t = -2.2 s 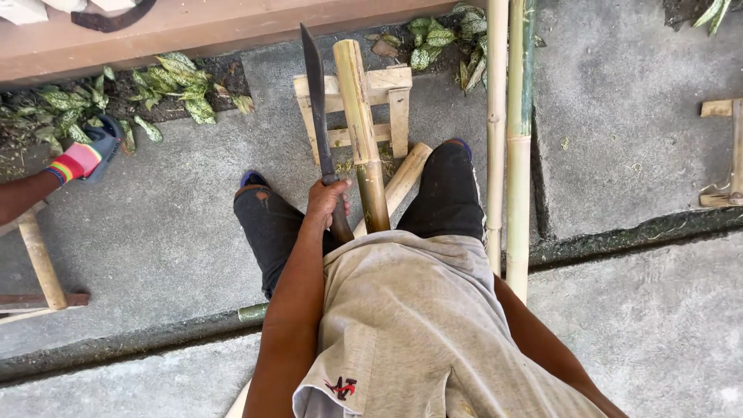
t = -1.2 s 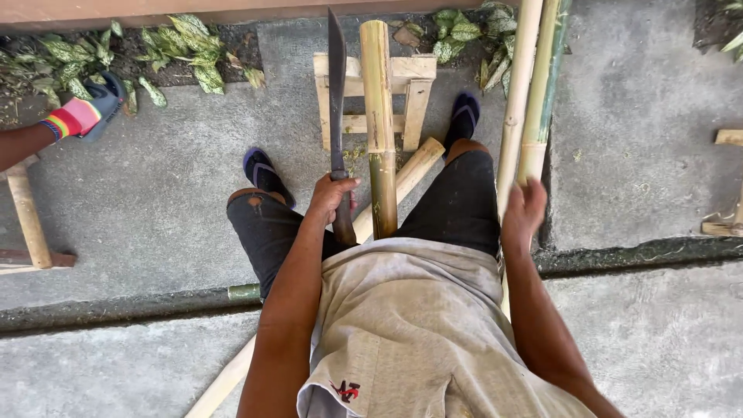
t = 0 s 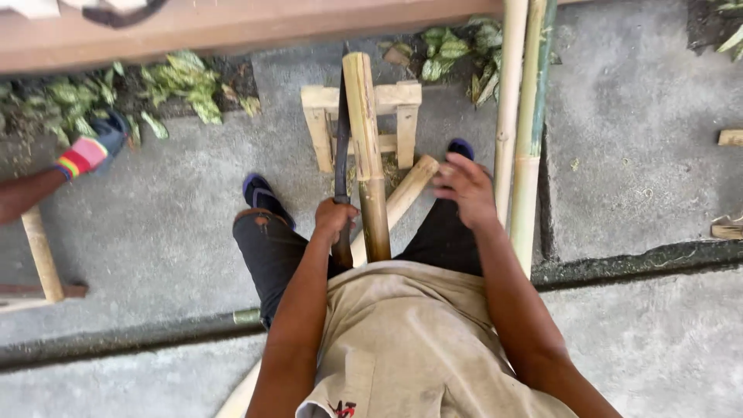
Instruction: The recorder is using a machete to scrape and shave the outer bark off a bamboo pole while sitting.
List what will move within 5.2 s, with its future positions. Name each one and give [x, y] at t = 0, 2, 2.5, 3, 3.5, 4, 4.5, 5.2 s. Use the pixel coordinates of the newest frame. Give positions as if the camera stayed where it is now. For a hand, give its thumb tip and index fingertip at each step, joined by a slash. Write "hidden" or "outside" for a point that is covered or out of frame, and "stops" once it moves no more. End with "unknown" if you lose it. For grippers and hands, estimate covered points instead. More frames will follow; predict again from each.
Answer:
machete with dark blade and wooden handle: [341, 160] [331, 79] [333, 78] [338, 83] [341, 94] [340, 121] [337, 167] [313, 92]
left hand: [356, 209]/[351, 209] [316, 86]/[293, 97] [323, 83]/[300, 92] [323, 86]/[297, 98] [323, 98]/[301, 115] [324, 125]/[301, 136] [321, 176]/[301, 183] [292, 102]/[266, 122]

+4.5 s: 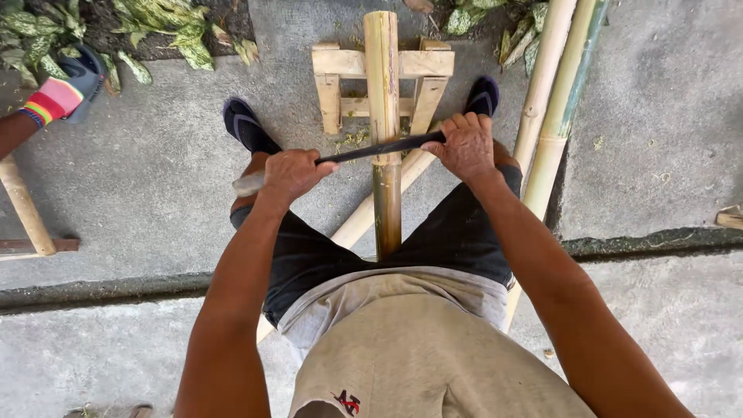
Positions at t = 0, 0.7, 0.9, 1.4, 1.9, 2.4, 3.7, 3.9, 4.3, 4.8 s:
machete with dark blade and wooden handle: [358, 153] [332, 52] [332, 54] [340, 130] [341, 158] [331, 60] [343, 83] [343, 143] [339, 70] [342, 132]
left hand: [340, 166]/[315, 167] [306, 70]/[272, 88] [309, 73]/[275, 87] [321, 138]/[292, 151] [320, 166]/[302, 176] [312, 75]/[285, 92] [324, 98]/[298, 115] [324, 152]/[299, 170] [320, 83]/[291, 109] [325, 143]/[295, 159]

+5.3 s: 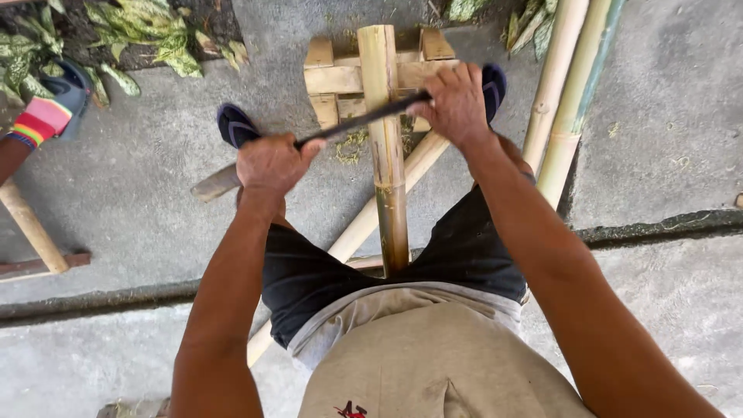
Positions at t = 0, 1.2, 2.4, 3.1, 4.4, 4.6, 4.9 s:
machete with dark blade and wooden handle: [339, 129] [341, 134] [339, 177] [341, 187] [335, 122] [336, 152] [341, 145]
left hand: [321, 141]/[291, 156] [320, 149]/[290, 163] [324, 182]/[294, 189] [330, 189]/[298, 199] [321, 148]/[289, 154] [326, 167]/[292, 179] [327, 158]/[297, 177]
right hand: [407, 111]/[428, 93] [406, 116]/[429, 97] [409, 164]/[428, 147] [412, 167]/[431, 149] [407, 111]/[424, 85] [406, 133]/[429, 116] [411, 128]/[430, 110]

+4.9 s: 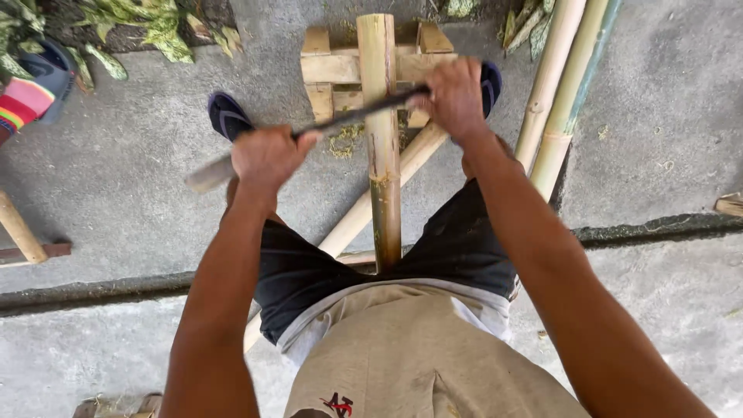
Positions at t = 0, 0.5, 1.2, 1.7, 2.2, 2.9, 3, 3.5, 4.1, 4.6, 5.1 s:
machete with dark blade and wooden handle: [334, 122] [334, 151] [335, 135] [334, 141] [338, 150] [341, 136] [337, 149] [338, 140] [342, 136] [339, 134] [336, 152]
left hand: [320, 135]/[288, 154] [317, 163]/[284, 174] [317, 150]/[289, 163] [320, 158]/[291, 164] [326, 161]/[296, 165] [331, 152]/[297, 163] [332, 159]/[297, 169] [328, 153]/[295, 159] [321, 157]/[293, 156] [325, 155]/[295, 162] [327, 164]/[294, 172]
right hand: [408, 106]/[428, 88] [405, 133]/[427, 119] [404, 119]/[427, 104] [401, 122]/[423, 101] [408, 133]/[430, 116] [411, 139]/[429, 121] [411, 138]/[430, 121] [411, 138]/[430, 122] [410, 141]/[429, 125] [411, 135]/[427, 123] [415, 139]/[430, 128]

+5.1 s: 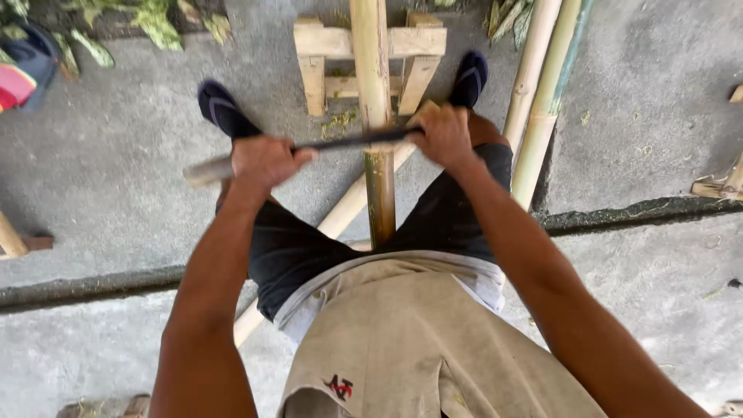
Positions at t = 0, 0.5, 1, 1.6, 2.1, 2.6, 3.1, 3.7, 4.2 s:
machete with dark blade and wooden handle: [329, 145] [327, 113] [328, 148] [307, 143] [236, 251] [245, 201] [248, 202] [328, 86] [324, 50]
left hand: [320, 155]/[288, 164] [313, 127]/[282, 135] [316, 156]/[285, 160] [299, 210]/[279, 213] [286, 295]/[273, 298] [306, 280]/[294, 258] [289, 275]/[279, 281] [274, 132]/[258, 131] [269, 82]/[247, 68]
right hand: [405, 133]/[419, 123] [401, 115]/[420, 103] [406, 140]/[419, 129] [356, 177]/[371, 132] [358, 182]/[371, 137] [358, 163]/[365, 123] [359, 46]/[355, 3] [414, 35]/outside [418, 33]/outside

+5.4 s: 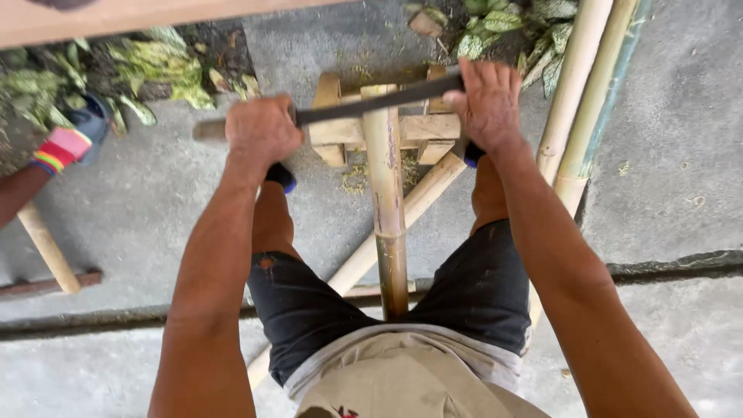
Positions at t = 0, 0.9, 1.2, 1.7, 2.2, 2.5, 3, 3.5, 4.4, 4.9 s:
machete with dark blade and wooden handle: [351, 109] [354, 104] [356, 95] [356, 113] [355, 116] [352, 92] [353, 101] [357, 100] [361, 116] [359, 108]
left hand: [300, 126]/[285, 119] [295, 110]/[288, 108] [299, 114]/[291, 107] [306, 143]/[291, 135] [305, 143]/[294, 127] [309, 131]/[291, 124] [300, 118]/[290, 108] [305, 109]/[290, 110] [308, 136]/[295, 121] [307, 131]/[296, 122]

